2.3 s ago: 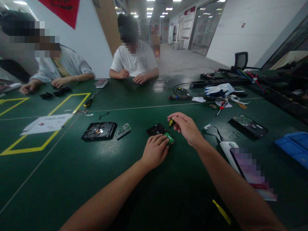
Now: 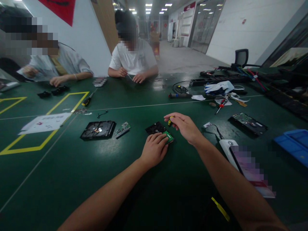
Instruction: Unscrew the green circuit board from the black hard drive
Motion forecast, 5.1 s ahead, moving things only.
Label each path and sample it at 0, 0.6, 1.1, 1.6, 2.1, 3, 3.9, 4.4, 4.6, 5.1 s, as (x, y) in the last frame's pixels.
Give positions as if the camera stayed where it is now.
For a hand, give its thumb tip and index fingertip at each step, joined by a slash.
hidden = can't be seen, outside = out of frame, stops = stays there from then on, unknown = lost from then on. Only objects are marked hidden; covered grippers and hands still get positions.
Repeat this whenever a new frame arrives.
right hand: (171, 118)/(165, 118) (169, 115)/(166, 116) (171, 116)/(169, 116) (170, 115)/(169, 117) (170, 116)/(166, 116) (171, 115)/(171, 116) (170, 118)/(167, 118) (169, 115)/(171, 117) (171, 114)/(168, 115) (171, 117)/(165, 117)

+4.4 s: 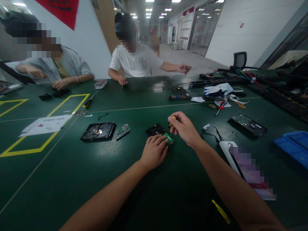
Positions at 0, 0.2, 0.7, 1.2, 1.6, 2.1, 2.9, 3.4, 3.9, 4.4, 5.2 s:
right hand: (169, 117)/(171, 119) (170, 116)/(167, 117) (170, 119)/(164, 119) (169, 120)/(167, 121) (170, 119)/(166, 119) (167, 120)/(169, 119) (168, 119)/(167, 120) (170, 118)/(164, 120) (171, 117)/(167, 118) (167, 119)/(170, 119) (165, 122)/(169, 120)

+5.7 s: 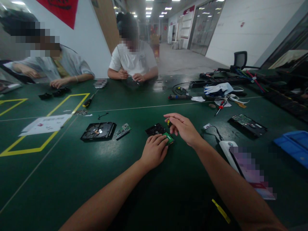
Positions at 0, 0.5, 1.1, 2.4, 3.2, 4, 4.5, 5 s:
right hand: (170, 118)/(165, 117) (168, 120)/(167, 119) (169, 118)/(172, 118) (166, 120)/(169, 120) (167, 119)/(166, 119) (167, 119)/(168, 120) (168, 118)/(166, 119) (170, 117)/(166, 116)

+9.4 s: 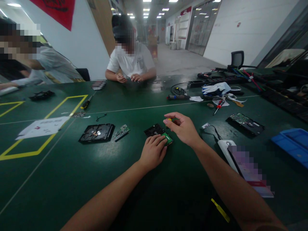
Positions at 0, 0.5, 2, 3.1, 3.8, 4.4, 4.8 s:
right hand: (165, 121)/(164, 117) (171, 116)/(166, 115) (170, 116)/(165, 115) (166, 118)/(164, 118) (170, 116)/(168, 112) stops

